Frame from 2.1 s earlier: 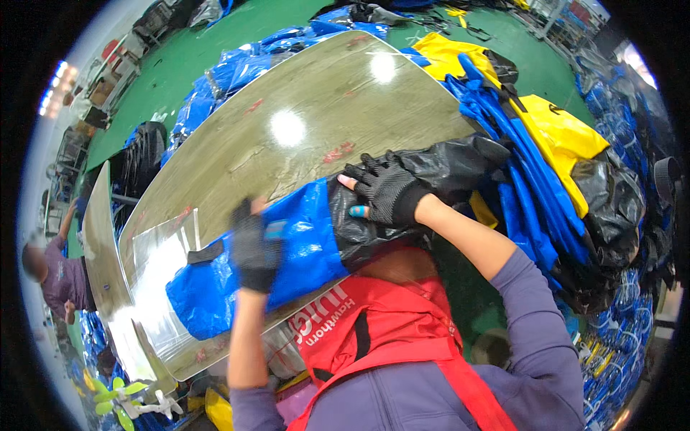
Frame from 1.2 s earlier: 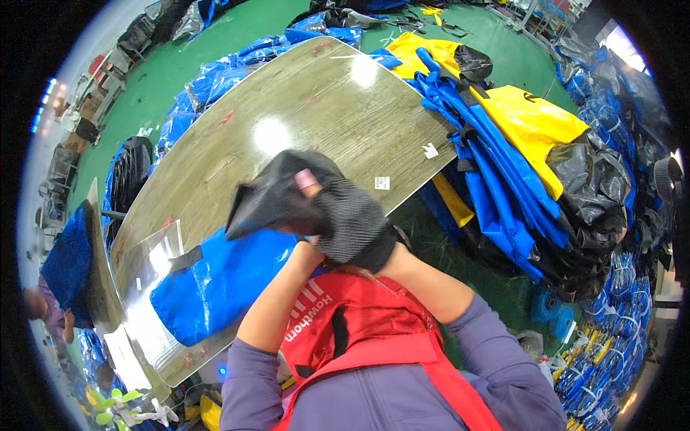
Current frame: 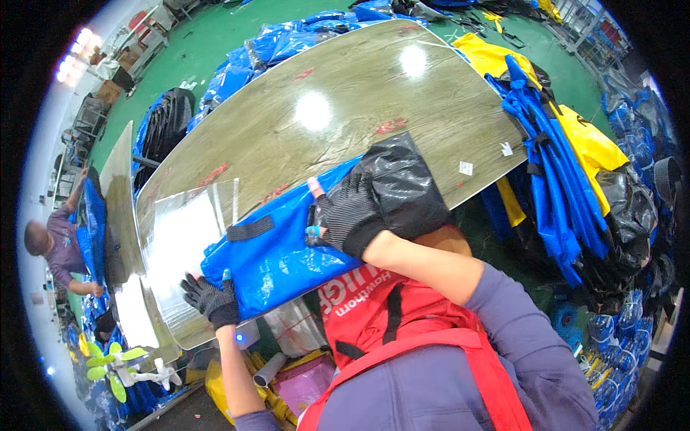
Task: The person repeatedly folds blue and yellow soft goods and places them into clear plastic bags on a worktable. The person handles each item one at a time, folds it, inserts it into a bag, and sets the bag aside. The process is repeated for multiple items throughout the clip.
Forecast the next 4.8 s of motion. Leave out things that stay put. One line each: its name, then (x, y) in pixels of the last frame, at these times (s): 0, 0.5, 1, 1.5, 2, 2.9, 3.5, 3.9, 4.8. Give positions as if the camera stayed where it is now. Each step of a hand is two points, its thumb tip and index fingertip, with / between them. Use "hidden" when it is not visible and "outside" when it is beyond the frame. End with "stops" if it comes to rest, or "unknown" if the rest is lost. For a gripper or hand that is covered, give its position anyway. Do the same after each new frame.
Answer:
blue and black tarp bag: (318, 226) (309, 231) (361, 196) (391, 195) (399, 230) (416, 211) (392, 259) (378, 281) (370, 286)
clear plastic bag: hidden hidden hidden hidden hidden (286, 196) (297, 203) (299, 194) (323, 185)
left hand: (223, 274)/(192, 275) (199, 285)/(211, 264) unknown
right hand: (317, 234)/(326, 188) (311, 241)/(302, 217) (341, 261)/(328, 238) (390, 206)/(404, 153) (449, 212)/(444, 195) (466, 202)/(456, 181) (433, 253)/(417, 227) (384, 205)/(384, 206) (407, 227)/(405, 223)

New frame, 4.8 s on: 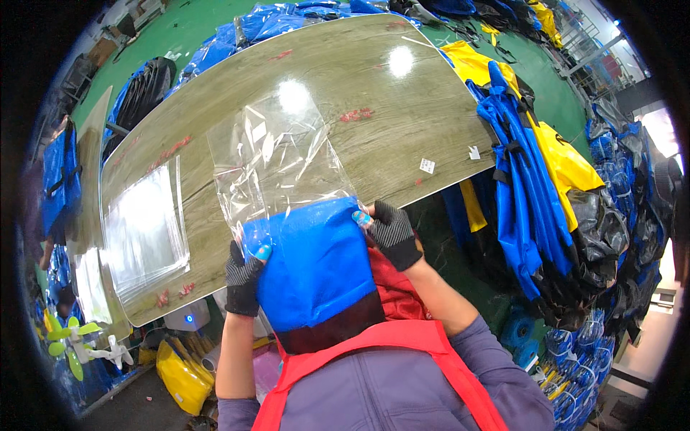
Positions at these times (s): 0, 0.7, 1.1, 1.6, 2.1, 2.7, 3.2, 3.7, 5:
blue and black tarp bag: (315, 275) (322, 278) (346, 272) (345, 277) (334, 280) (342, 281) (346, 279) (340, 284) (321, 285)
clear plastic bag: (278, 167) (316, 178) (335, 167) (322, 173) (322, 184) (329, 208) (334, 212) (328, 237) (316, 278)
left hand: (263, 248)/(252, 230) (298, 297)/(282, 262) (284, 278)/(282, 265) (289, 290)/(290, 287) (308, 326)/(293, 289) (310, 307)/(300, 276) (301, 288)/(297, 259) (293, 290)/(290, 265) (270, 274)/(273, 258)
right hand: (358, 218)/(358, 215) (350, 273)/(351, 244) (379, 262)/(377, 251) (383, 291)/(385, 277) (373, 305)/(367, 279) (381, 287)/(374, 279) (382, 279)/(376, 271) (372, 273)/(365, 261) (358, 270)/(352, 267)

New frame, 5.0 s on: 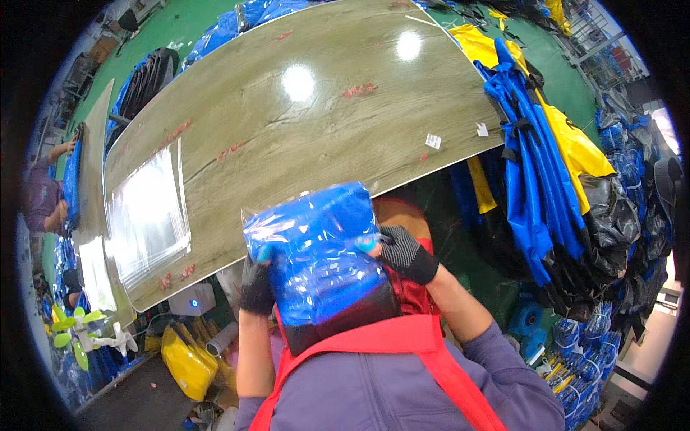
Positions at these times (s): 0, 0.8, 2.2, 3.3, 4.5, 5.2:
blue and black tarp bag: (323, 264) (314, 247) (314, 253) (323, 262) (321, 257) (319, 253)
clear plastic bag: (318, 256) (310, 255) (314, 263) (326, 273) (322, 261) (316, 230)
left hand: (270, 253)/(275, 237) (227, 219)/(246, 184) (266, 231)/(257, 210) (320, 252)/(311, 221) (268, 208)/(270, 172) (257, 137)/(259, 148)
right hand: (360, 248)/(356, 245) (382, 185)/(385, 155) (362, 217)/(355, 206) (325, 236)/(328, 187) (313, 189)/(316, 173) (339, 123)/(340, 112)

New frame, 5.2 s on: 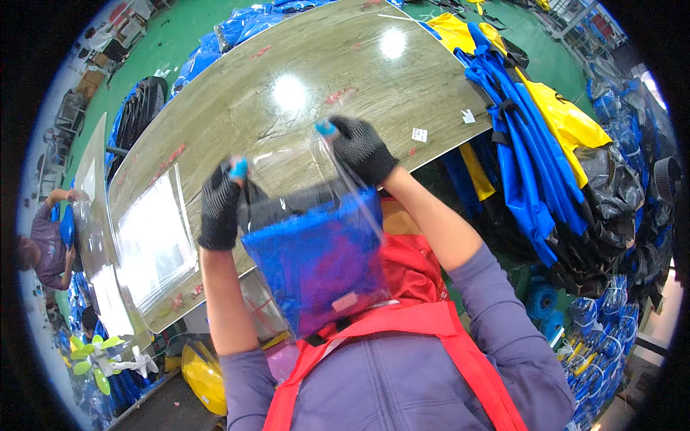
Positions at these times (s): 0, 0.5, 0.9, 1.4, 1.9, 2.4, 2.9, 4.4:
blue and black tarp bag: (318, 259) (346, 242) (335, 252) (331, 249) (325, 253) (321, 251) (315, 247) hidden
clear plastic bag: (313, 237) (338, 219) (329, 231) (321, 223) (318, 229) (315, 230) (314, 242) hidden
yellow and black tarp bag: (577, 145) (577, 145) (577, 145) (577, 145) (577, 145) (577, 145) (577, 145) (397, 130)
thin adhesive backing strip: hidden (377, 114) (431, 131) (410, 132) (411, 117) (411, 117) (411, 117) hidden
left hand: (244, 155)/(248, 166) (283, 185)/(293, 169) (264, 200)/(277, 200) (237, 177)/(251, 168) (250, 181)/(255, 167) (222, 178)/(239, 172) (238, 238)/(252, 228) (209, 121)/(219, 108)
right hand: (321, 131)/(322, 120) (284, 108)/(285, 112) (349, 178)/(348, 170) (413, 76)/(414, 56) (259, 168)/(262, 159) (385, 6)/(388, 7) (371, 197)/(354, 183) (379, 310)/(371, 286)

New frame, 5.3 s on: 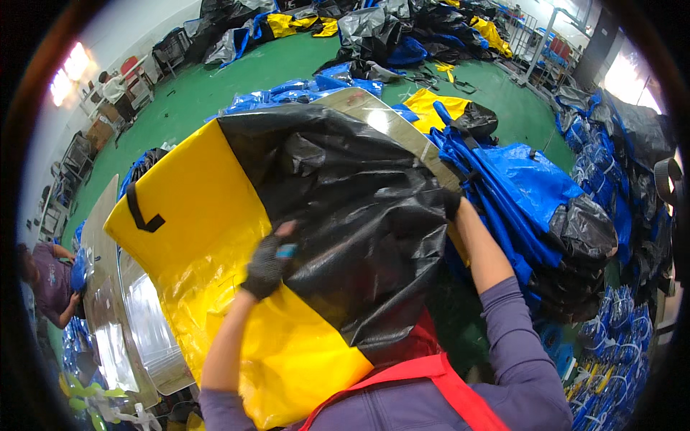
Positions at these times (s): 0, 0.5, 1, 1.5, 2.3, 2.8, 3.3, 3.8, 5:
yellow and black tarp bag: (286, 253) (282, 244) (289, 247) (303, 284) (312, 264) (307, 259) (321, 265) (329, 275) (307, 280)
left hand: (287, 254)/(288, 229) (359, 249)/(363, 222) (366, 261)/(371, 238) (200, 401)/(203, 394) (352, 278)/(352, 250) (329, 239)/(324, 206) (239, 276)/(222, 250) (311, 256)/(318, 227) (206, 375)/(198, 367)
right hand: (412, 190)/(403, 187) (423, 178)/(435, 184) (356, 193)/(355, 173) (381, 219)/(378, 179) (351, 186)/(360, 157) (325, 201)/(321, 187) (355, 237)/(352, 223) (422, 304)/(394, 272) (385, 239)/(392, 235)

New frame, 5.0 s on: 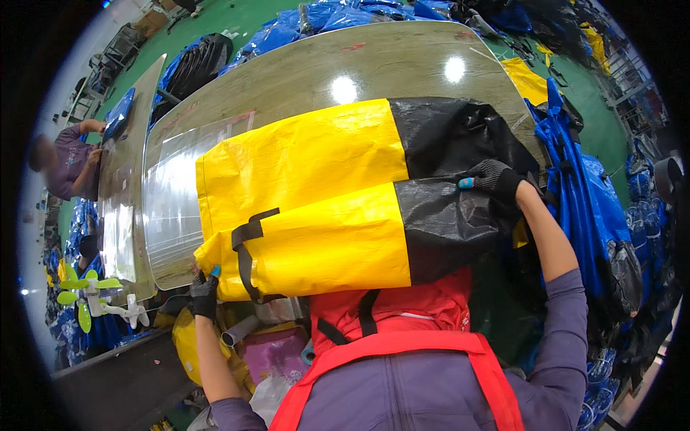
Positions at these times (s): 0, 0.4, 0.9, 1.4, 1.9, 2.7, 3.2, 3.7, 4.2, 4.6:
yellow and black tarp bag: (372, 199) (378, 197) (397, 192) (390, 183) (381, 186) (386, 187) (409, 179) (381, 173) (362, 193) (354, 197)
left hand: (212, 273)/(206, 263) (351, 197)/(355, 158) (403, 213)/(415, 188) (393, 233)/(414, 222) (206, 257)/(214, 246) (383, 191)/(382, 152) (454, 192)/(446, 146) (447, 195)/(450, 164) (375, 169)/(380, 138) (374, 207)/(375, 171)
right hand: (461, 185)/(465, 184) (450, 182)/(450, 154) (453, 271)/(450, 241) (448, 150)/(459, 147) (450, 140)/(460, 137) (470, 146)/(480, 142) (521, 176)/(534, 168) (430, 196)/(435, 161) (404, 214)/(403, 175) (378, 186)/(394, 156)

